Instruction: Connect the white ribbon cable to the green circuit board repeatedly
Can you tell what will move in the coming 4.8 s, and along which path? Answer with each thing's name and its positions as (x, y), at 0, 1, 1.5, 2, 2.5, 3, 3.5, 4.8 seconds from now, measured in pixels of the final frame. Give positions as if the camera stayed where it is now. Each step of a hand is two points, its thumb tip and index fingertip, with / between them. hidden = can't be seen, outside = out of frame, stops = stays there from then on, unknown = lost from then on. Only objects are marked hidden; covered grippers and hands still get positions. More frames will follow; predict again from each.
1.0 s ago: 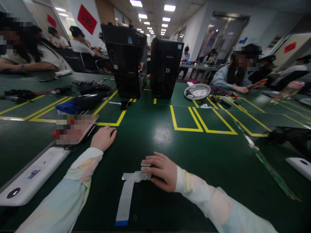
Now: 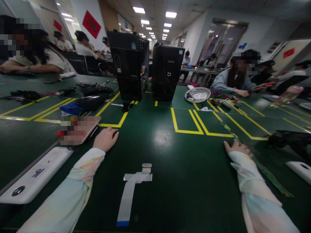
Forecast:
white ribbon cable: (129, 189) (129, 189) (129, 189) (129, 189) (129, 189) (129, 189) (129, 189) (151, 176)
long green circuit board: (250, 155) (218, 145) (210, 143) (185, 147) (160, 150) (148, 153) (144, 151) (144, 151)
left hand: (119, 132)/(118, 131) (119, 133)/(117, 131) (119, 133)/(118, 131) (119, 132)/(118, 130) (119, 133)/(117, 130) (119, 135)/(118, 130) (120, 135)/(118, 130) (150, 188)/(157, 171)
right hand: (225, 140)/(235, 141) (226, 148)/(236, 149) (224, 150)/(231, 147) (204, 151)/(207, 142) (177, 158)/(183, 145) (170, 161)/(175, 145) (176, 173)/(170, 160) (172, 170)/(166, 156)

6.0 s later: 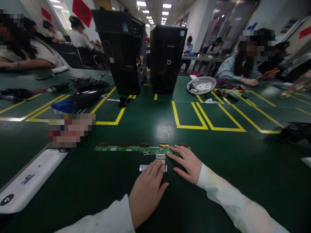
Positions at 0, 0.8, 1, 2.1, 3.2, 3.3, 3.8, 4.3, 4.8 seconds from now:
white ribbon cable: (144, 169) (144, 169) (143, 168) (143, 168) (147, 179) stops
left hand: (167, 183)/(167, 165) (168, 182)/(165, 163) (168, 182)/(166, 163) (170, 179)/(166, 161) (154, 155)/(158, 147) (143, 144)/(145, 138) (121, 135)/(121, 131) (119, 133)/(119, 131) (118, 132)/(119, 131)
right hand: (175, 168)/(167, 155) (175, 168)/(167, 154) (175, 169)/(167, 155) (175, 169)/(167, 155) (175, 169)/(167, 154) (175, 169)/(167, 154) (174, 169)/(167, 154) (167, 173)/(159, 163) (165, 176)/(158, 160)

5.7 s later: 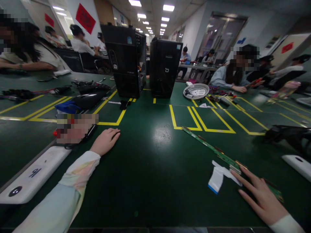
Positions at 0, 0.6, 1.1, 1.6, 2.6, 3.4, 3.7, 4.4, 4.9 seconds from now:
white ribbon cable: (218, 173) (233, 161) (243, 152) (230, 152) (204, 153) (159, 158) (159, 161) (159, 161) (162, 155)
long green circuit board: (225, 157) (244, 154) (259, 152) (258, 150) (254, 146) stops

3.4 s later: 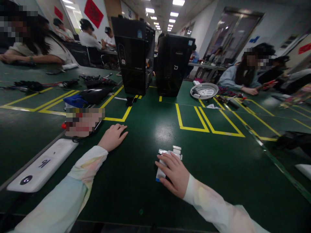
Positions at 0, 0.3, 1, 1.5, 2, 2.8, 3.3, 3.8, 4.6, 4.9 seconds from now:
white ribbon cable: (163, 157) (164, 160) (164, 160) (167, 155) (132, 175) (128, 181) stops
long green circuit board: (265, 149) (265, 149) (265, 149) (265, 149) (265, 149) (265, 149) (266, 152) (237, 155) (166, 148) (154, 148)
left hand: (128, 132)/(127, 126) (128, 132)/(128, 126) (127, 130)/(127, 125) (127, 130)/(127, 126) (127, 131)/(127, 126) (127, 132)/(128, 126) (127, 132)/(127, 126) (127, 133)/(127, 126) (123, 128)/(125, 126) (124, 127)/(126, 128)
right hand: (161, 179)/(156, 163) (135, 203)/(137, 174) unknown

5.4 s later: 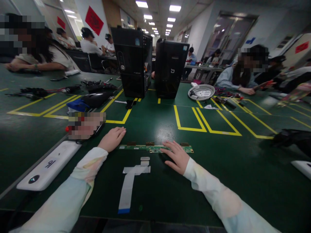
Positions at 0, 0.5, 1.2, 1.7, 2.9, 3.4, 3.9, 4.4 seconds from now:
white ribbon cable: (129, 180) (126, 189) (165, 165) (167, 164) (166, 164) (152, 186) (152, 173) (152, 173)
left hand: (126, 131)/(126, 130) (138, 174)/(147, 164) (170, 181)/(171, 167) (170, 179)/(172, 164) (166, 170)/(170, 161) (164, 167)/(170, 160) (150, 143)/(153, 136) (127, 130)/(126, 129)
right hand: (165, 162)/(161, 150) (184, 157)/(178, 150) (177, 162)/(170, 153) (177, 162)/(171, 153) (178, 164)/(172, 153) (178, 166)/(172, 153) (178, 163)/(172, 153) (178, 162)/(172, 153)

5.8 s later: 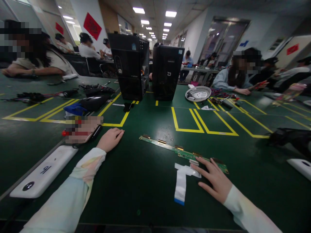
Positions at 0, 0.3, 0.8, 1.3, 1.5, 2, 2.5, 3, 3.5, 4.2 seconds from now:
white ribbon cable: (182, 178) (214, 175) (217, 162) (222, 151) (226, 151) (235, 147) (237, 141) (237, 145) (226, 145) (155, 159)
long green circuit board: (180, 152) (219, 157) (221, 147) (234, 146) (241, 150) (256, 154) (256, 146) (258, 149) stops
right hand: (199, 181)/(192, 165) (233, 186)/(226, 169) (233, 170)/(227, 157) (236, 160)/(236, 152) (240, 162)/(242, 156) (245, 157)/(252, 156) (244, 148)/(251, 150) (244, 149)/(250, 151) (236, 151)/(236, 145) (169, 157)/(163, 149)

